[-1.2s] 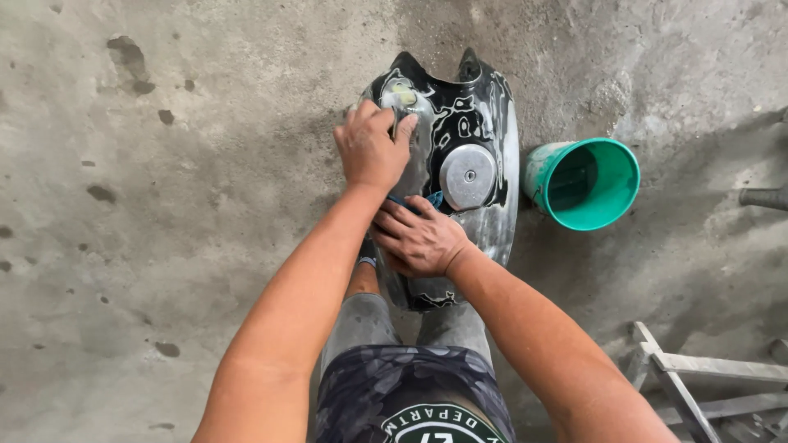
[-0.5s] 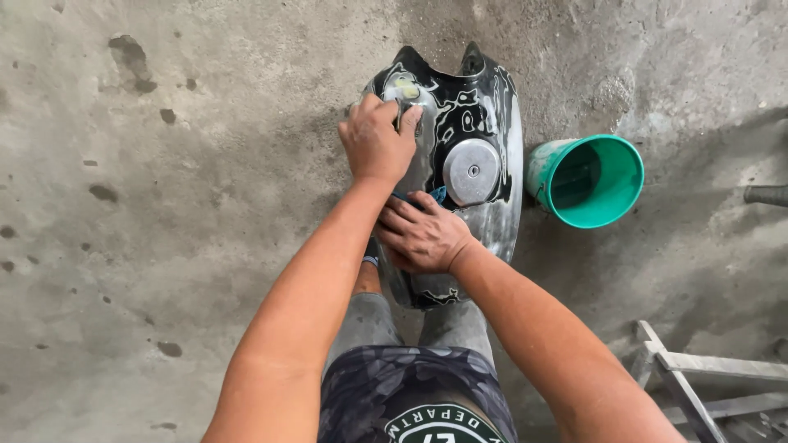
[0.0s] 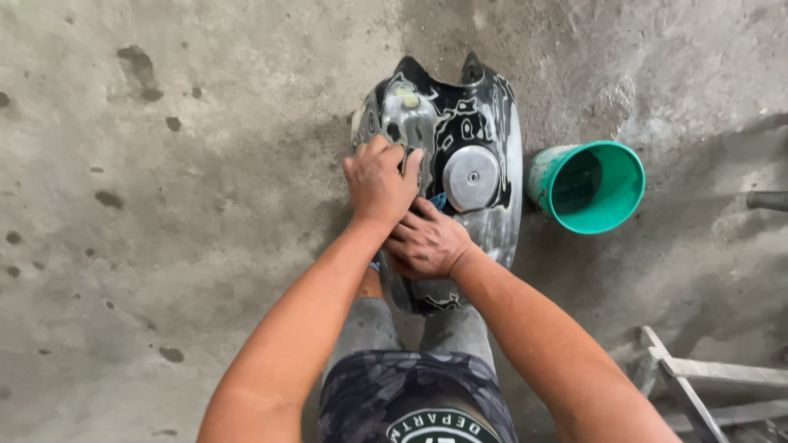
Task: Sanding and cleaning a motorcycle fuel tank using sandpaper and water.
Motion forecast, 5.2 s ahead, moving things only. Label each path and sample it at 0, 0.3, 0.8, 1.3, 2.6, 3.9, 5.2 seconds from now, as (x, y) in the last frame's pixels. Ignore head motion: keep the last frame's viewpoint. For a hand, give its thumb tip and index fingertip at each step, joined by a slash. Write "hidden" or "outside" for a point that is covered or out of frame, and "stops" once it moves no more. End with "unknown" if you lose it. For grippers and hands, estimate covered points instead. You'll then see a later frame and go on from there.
left hand: (421, 155)/(406, 160) (420, 134)/(403, 143) (424, 145)/(407, 151) (417, 110)/(400, 121) (426, 146)/(408, 151) (426, 103)/(407, 110) (423, 158)/(402, 162)

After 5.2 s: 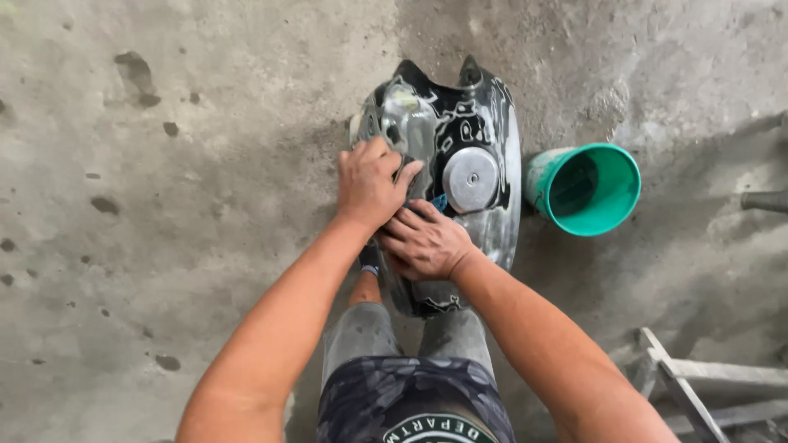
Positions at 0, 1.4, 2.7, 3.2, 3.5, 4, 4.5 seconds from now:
black and grey motorcycle fuel tank: (443, 185) (432, 244) (444, 226) (444, 226) (458, 245) (476, 261) (460, 254)
blue cloth: (438, 203) (472, 285) hidden (426, 263) (448, 277) (463, 289) (443, 282)
dark grey sandpaper piece: hidden (333, 264) (452, 272) (466, 238) (484, 258) (491, 273) hidden
left hand: (419, 168)/(398, 171) (347, 266)/(335, 271) (468, 295)/(440, 268) (436, 280)/(404, 256) (459, 310)/(434, 270) (479, 334)/(466, 296) (479, 322)/(458, 283)
right hand: (395, 253)/(381, 231) (463, 299)/(480, 276) (468, 256)/(462, 256) (484, 229)/(481, 227) (481, 269)/(493, 248) (482, 300)/(484, 269) (476, 303)/(467, 262)

